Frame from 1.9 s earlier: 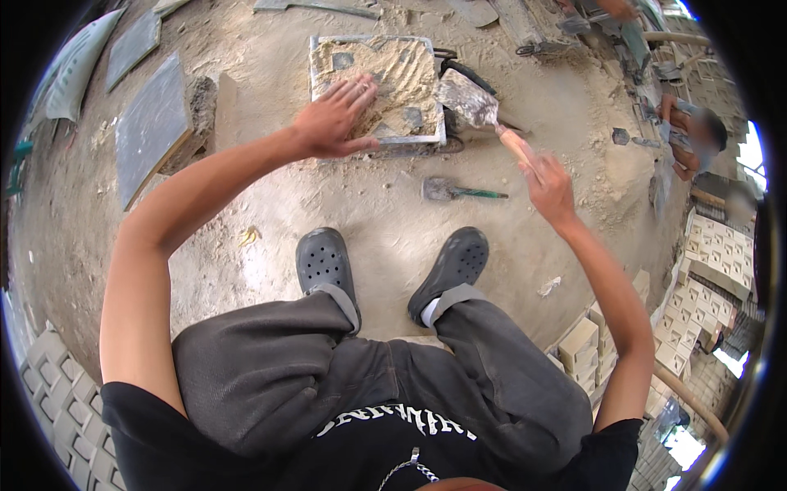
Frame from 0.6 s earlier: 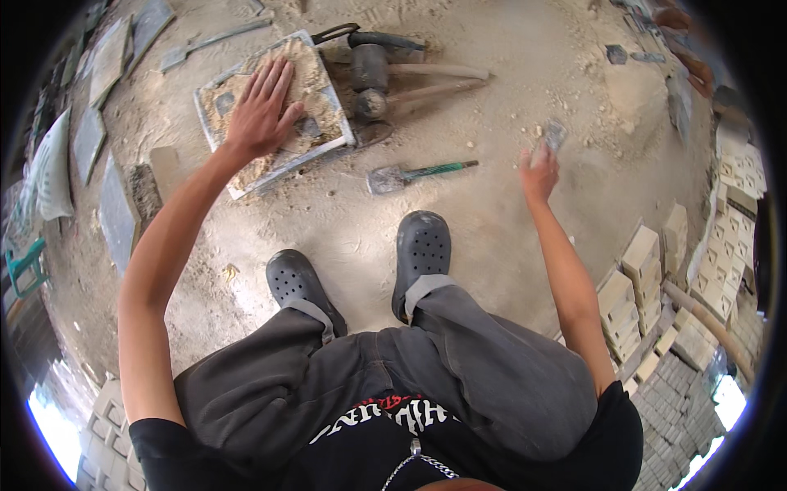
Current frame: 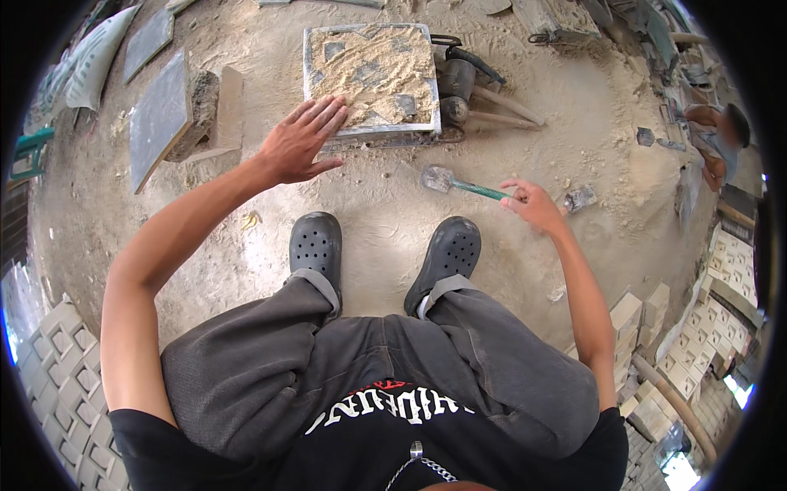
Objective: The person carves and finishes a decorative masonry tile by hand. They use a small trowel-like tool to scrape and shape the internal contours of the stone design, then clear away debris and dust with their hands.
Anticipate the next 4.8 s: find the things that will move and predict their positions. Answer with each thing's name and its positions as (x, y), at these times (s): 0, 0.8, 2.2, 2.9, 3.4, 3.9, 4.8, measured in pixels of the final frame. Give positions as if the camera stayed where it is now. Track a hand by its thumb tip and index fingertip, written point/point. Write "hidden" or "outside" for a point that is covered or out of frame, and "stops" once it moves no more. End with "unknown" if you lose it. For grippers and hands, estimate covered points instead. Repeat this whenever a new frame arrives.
narrow trowel with green handle: (473, 188) (493, 133) (459, 87) (481, 84) (456, 93) (476, 79) (458, 87)
left hand: (343, 160)/(345, 106) (382, 153)/(395, 94) (422, 135)/(409, 63) (409, 136)/(417, 66) (415, 141)/(409, 63) (417, 147)/(408, 73) (405, 131)/(402, 67)
right hand: (505, 200)/(507, 197) (552, 96)/(534, 138) (473, 40)/(475, 82) (520, 40)/(510, 80) (476, 47)/(471, 82) (502, 25)/(501, 67) (479, 41)/(476, 77)

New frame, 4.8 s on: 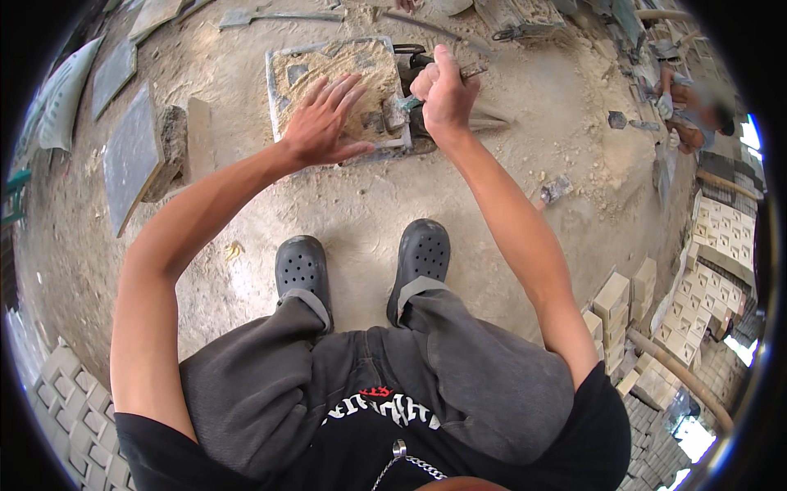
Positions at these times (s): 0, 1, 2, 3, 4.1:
narrow trowel with green handle: (422, 98) (416, 105) (428, 101) (407, 108) (376, 104)
left hand: (373, 147)/(364, 82) (372, 156)/(362, 83) (362, 166)/(350, 93) (363, 165)/(366, 96) unknown
right hand: (440, 50)/(440, 88) (418, 66)/(413, 106) (466, 52)/(470, 93) (395, 84)/(415, 118) (394, 43)/(385, 84)

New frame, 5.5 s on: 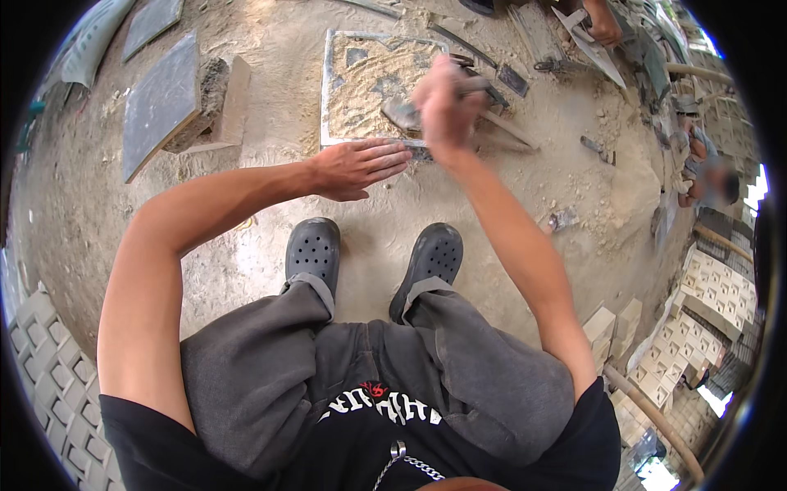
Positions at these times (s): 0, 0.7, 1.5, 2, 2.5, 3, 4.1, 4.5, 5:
narrow trowel with green handle: (427, 103) (448, 84) (430, 93) (416, 97) (418, 89) (418, 102) (415, 85) (441, 86) (447, 85)
right hand: (440, 61)/(434, 104) (474, 34)/(481, 81) (441, 51)/(443, 91) (429, 55)/(441, 88) (426, 55)/(441, 95) (427, 56)/(435, 93) (415, 46)/(421, 85) (461, 35)/(470, 76) (466, 43)/(455, 71)

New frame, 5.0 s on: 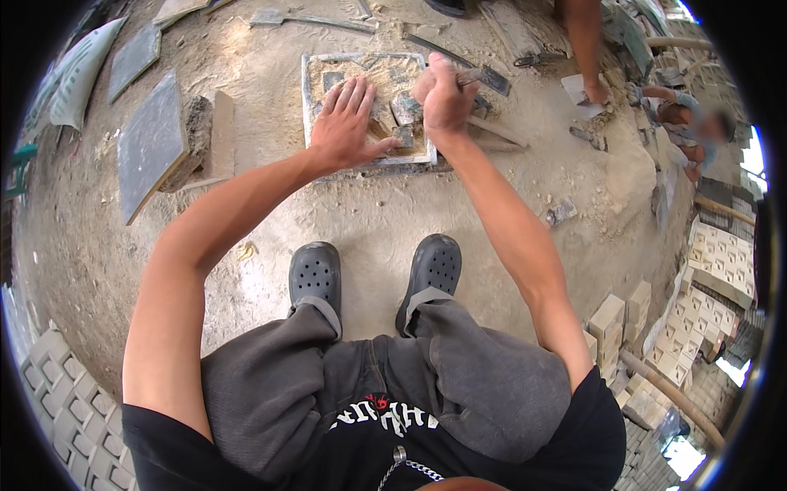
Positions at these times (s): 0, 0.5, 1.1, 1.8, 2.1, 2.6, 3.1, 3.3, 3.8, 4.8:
narrow trowel with green handle: (425, 98) (448, 80) (442, 98) (417, 98) (446, 84) (430, 100) (419, 103) (432, 91) (422, 102) (435, 99)
left hand: (397, 141)/(370, 82) (404, 142)/(388, 77) unknown
right hand: (439, 52)/(431, 83) (456, 36)/(464, 75) (449, 61)/(460, 97) (406, 72)/(430, 99) (458, 37)/(477, 78) (439, 51)/(446, 92) (419, 60)/(425, 96) (442, 42)/(450, 85) (423, 55)/(432, 92) (448, 51)/(450, 87)

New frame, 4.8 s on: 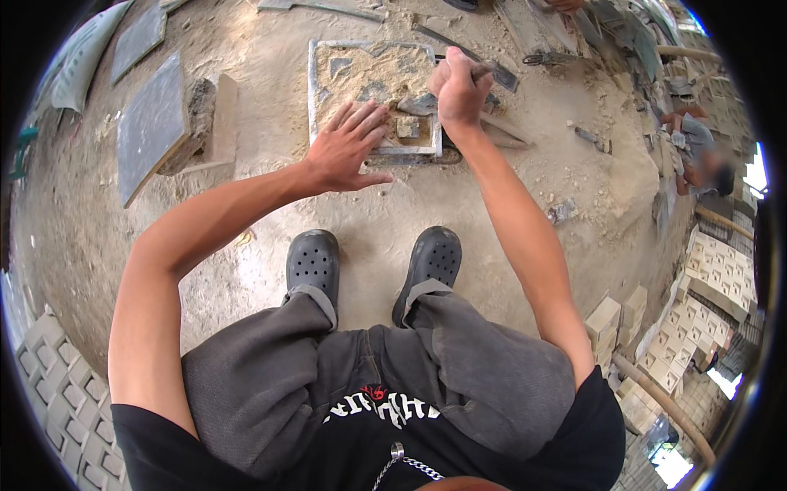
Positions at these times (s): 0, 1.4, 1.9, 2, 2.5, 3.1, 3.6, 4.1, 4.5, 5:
narrow trowel with green handle: (440, 92) (435, 94) (442, 86) (434, 97) (439, 92) (475, 62) (431, 71) (444, 76) (444, 77) (437, 68)
left hand: (390, 179)/(388, 121) (396, 145)/(394, 69) (386, 148)/(386, 70) (388, 145)/(386, 67) (397, 182)/(396, 113) (386, 175)/(394, 124) (392, 118)/(400, 51) (390, 126)/(410, 62) (386, 135)/(408, 62) unknown
right hand: (456, 44)/(457, 81) (456, 42)/(453, 75) (451, 37)/(459, 78) (447, 46)/(446, 85) (442, 51)/(443, 80) (505, 8)/(496, 51) (423, 34)/(442, 67) (451, 41)/(461, 75) (447, 43)/(457, 78) (449, 20)/(453, 53)

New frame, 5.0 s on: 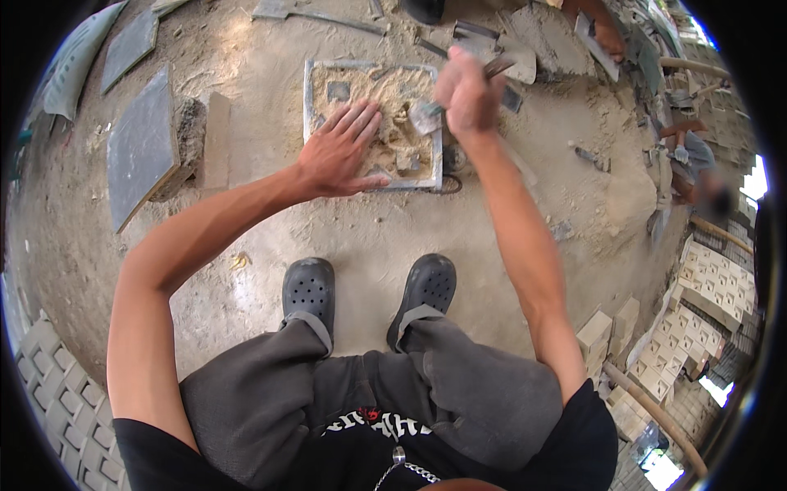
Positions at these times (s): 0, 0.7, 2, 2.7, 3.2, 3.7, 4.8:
narrow trowel with green handle: (448, 101) (426, 78) (500, 110) (458, 95) (455, 98) (461, 92) (443, 94)
right hand: (464, 46)/(466, 85) (423, 28)/(435, 68) (533, 76)/(529, 111) (486, 51)/(494, 90) (476, 57)/(484, 95) (477, 47)/(485, 86) (467, 43)/(474, 81)

